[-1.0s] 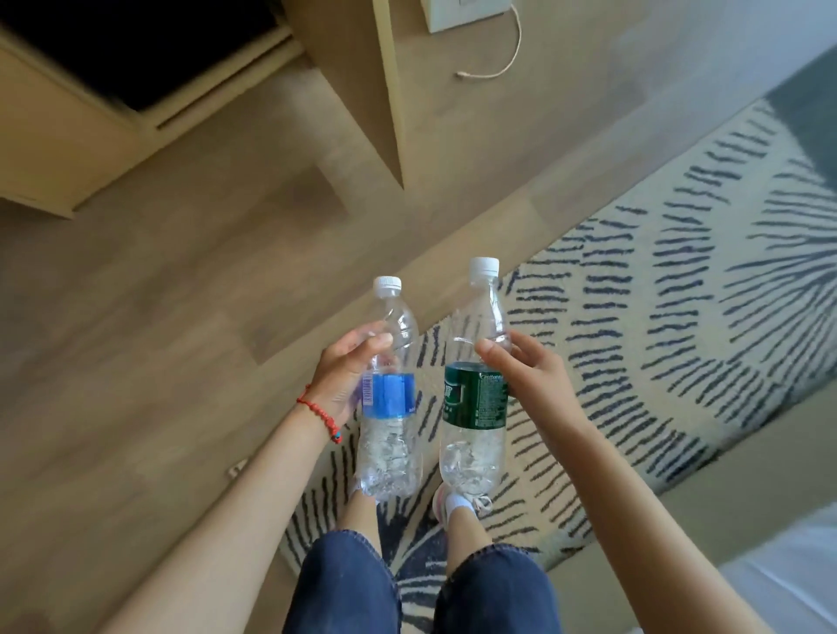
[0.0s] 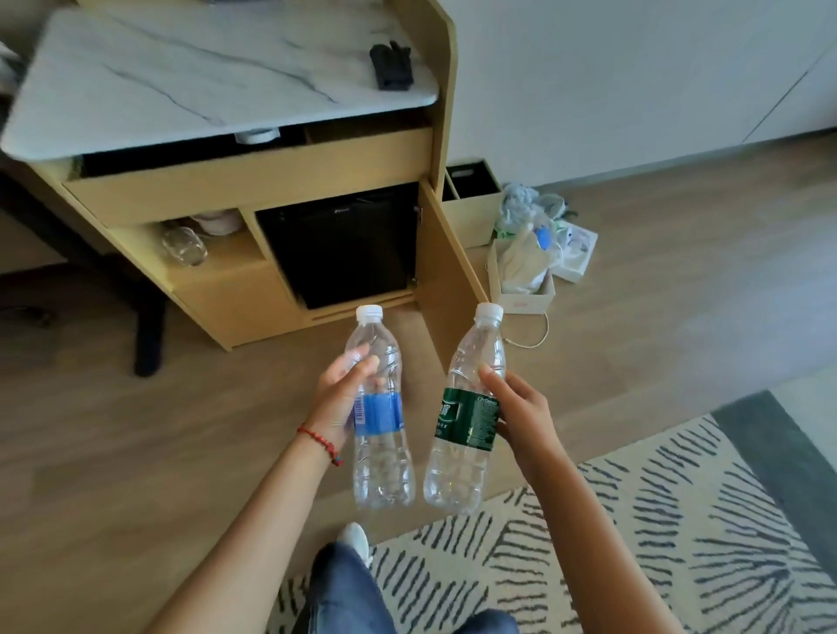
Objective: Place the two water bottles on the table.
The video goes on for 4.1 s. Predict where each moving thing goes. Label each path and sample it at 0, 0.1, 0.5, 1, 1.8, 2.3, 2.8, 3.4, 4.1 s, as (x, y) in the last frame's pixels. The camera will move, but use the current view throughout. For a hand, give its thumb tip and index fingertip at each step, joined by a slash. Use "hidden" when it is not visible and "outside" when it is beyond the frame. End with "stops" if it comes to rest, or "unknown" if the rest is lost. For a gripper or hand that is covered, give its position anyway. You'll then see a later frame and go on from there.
clear plastic bottle with blue label: (378, 409) (350, 379) (267, 251) (288, 121) outside outside outside outside outside
clear plastic bottle with green label: (468, 410) (439, 374) (362, 247) (365, 111) outside outside outside outside outside
left hand: (378, 363)/(376, 353) (357, 329)/(350, 322) (265, 199)/(274, 201) (281, 65)/(285, 85) outside outside outside (338, 23)/(323, 0) outside
right hand: (477, 370)/(470, 375) (448, 333)/(442, 339) (365, 209)/(365, 219) (362, 78)/(362, 86) outside outside outside (357, 7)/outside outside

